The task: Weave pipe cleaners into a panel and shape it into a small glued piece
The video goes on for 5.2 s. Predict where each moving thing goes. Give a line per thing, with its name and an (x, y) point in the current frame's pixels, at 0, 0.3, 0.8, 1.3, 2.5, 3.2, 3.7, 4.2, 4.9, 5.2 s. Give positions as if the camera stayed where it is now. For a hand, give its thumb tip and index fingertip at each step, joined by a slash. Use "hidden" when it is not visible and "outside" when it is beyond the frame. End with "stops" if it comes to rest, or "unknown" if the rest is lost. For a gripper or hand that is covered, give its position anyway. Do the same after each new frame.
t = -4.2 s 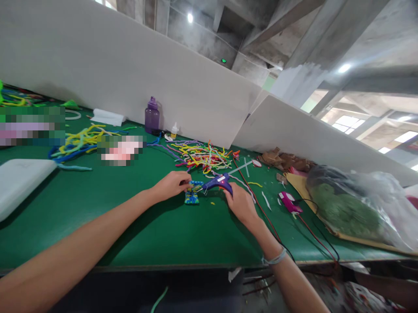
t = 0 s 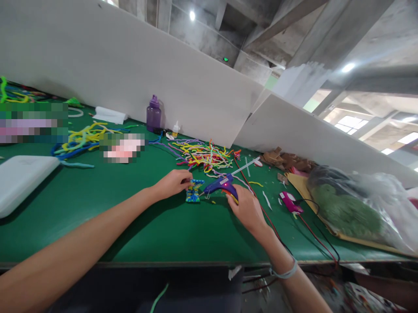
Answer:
blue-purple hot glue gun: (223, 183) (224, 185) (223, 185) (222, 184) (220, 179) (227, 174) (269, 163) (265, 171) (261, 181) (261, 181)
left hand: (193, 184)/(189, 185) (193, 184)/(189, 185) (193, 184)/(189, 186) (193, 184)/(189, 186) (192, 184)/(190, 186) (192, 184)/(190, 186) (192, 184)/(190, 186) (188, 190)/(189, 193) (193, 198)/(190, 195) (193, 200)/(189, 196)
right hand: (230, 195)/(232, 186) (231, 197)/(232, 187) (231, 196)/(232, 187) (230, 194)/(231, 186) (227, 189)/(229, 182) (230, 185)/(236, 177) (271, 165)/(268, 174) unknown

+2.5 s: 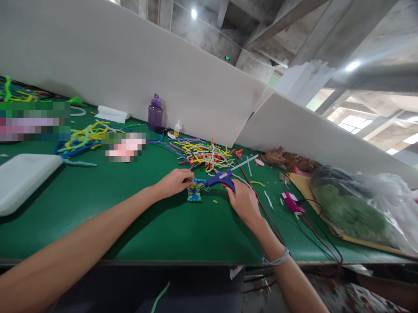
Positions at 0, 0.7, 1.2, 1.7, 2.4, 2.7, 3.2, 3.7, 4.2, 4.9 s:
blue-purple hot glue gun: (222, 178) (228, 174) (271, 163) (267, 171) (263, 180) stops
left hand: (194, 183)/(191, 185) (194, 183)/(191, 185) (194, 183)/(191, 185) (190, 189)/(191, 192) (195, 197)/(192, 194) (194, 199)/(191, 195) (193, 201)/(192, 195) (194, 204)/(193, 198) (194, 205)/(194, 198) (192, 198)/(195, 194)
right hand: (229, 188)/(231, 181) (231, 185)/(238, 177) (273, 164)/(270, 174) unknown

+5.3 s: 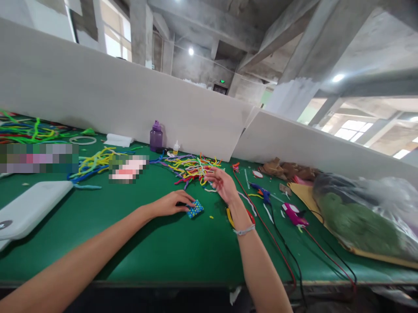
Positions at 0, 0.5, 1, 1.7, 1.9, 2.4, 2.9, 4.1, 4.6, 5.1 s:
wooden stick: (211, 177) (210, 187) (207, 191) (206, 192) (210, 190) (199, 195) (198, 198) (207, 193) (210, 192) (211, 191)
left hand: (190, 210)/(196, 207) (190, 206)/(198, 205) (192, 213)/(197, 206) (192, 207)/(198, 205) (192, 207)/(198, 205) (192, 207)/(196, 205) (192, 206)/(197, 206) (191, 206)/(198, 204) (187, 202)/(198, 202) (186, 201)/(197, 200)
right hand: (217, 172)/(212, 170) (201, 198)/(202, 197) (200, 203)/(201, 203) (200, 203)/(201, 202) (201, 200)/(202, 201) (193, 207)/(194, 206) (191, 209)/(191, 209) (201, 204)/(202, 204) (203, 201)/(205, 201) (203, 201)/(205, 200)

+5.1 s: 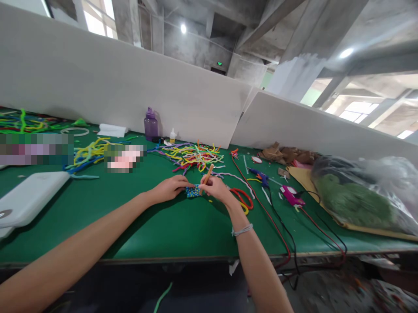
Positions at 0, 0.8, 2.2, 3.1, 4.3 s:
blue and yellow woven pipe cleaner piece: (193, 191) (193, 190) (193, 192) (183, 190) (183, 192)
wooden stick: (208, 177) (209, 176) (209, 176) (214, 172) (197, 181)
right hand: (200, 187)/(202, 186) (200, 187)/(202, 185) (200, 187)/(202, 186) (207, 172)/(207, 175) (189, 187)/(189, 188)

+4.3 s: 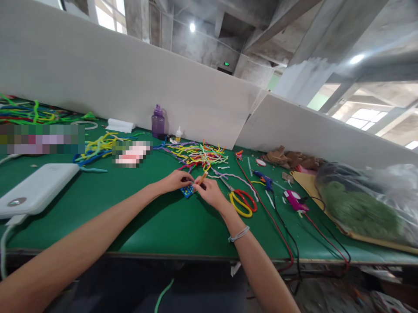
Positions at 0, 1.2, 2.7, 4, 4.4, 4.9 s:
blue and yellow woven pipe cleaner piece: (187, 190) (187, 191) (188, 191) (189, 189) (188, 187) (192, 178)
wooden stick: (202, 180) (201, 181) (203, 183) (217, 174) stops
left hand: (192, 183)/(193, 183) (193, 183)/(193, 184) (193, 184)/(194, 184) (191, 182)/(193, 182) (192, 180)/(194, 180) (189, 175)/(194, 171)
right hand: (195, 185)/(194, 186) (192, 187)/(190, 189) (196, 186)/(195, 188) (210, 173)/(210, 177) stops

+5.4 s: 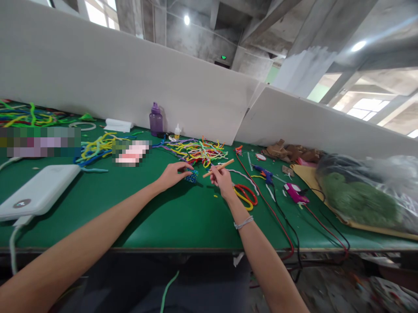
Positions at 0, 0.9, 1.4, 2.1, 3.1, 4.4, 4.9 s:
blue and yellow woven pipe cleaner piece: (191, 177) (189, 187) (189, 187) (188, 189) (186, 189) (189, 187) (189, 187)
wooden stick: (218, 169) (205, 175) (205, 176) (199, 180) (198, 181) (202, 178) (205, 176)
left hand: (192, 173)/(193, 170) (191, 181)/(195, 180) stops
right hand: (212, 167)/(211, 171) (198, 179)/(198, 181) (198, 177)/(198, 179) (192, 185)/(191, 186) (191, 187)/(189, 188) (195, 181)/(194, 183) (198, 179)/(196, 180)

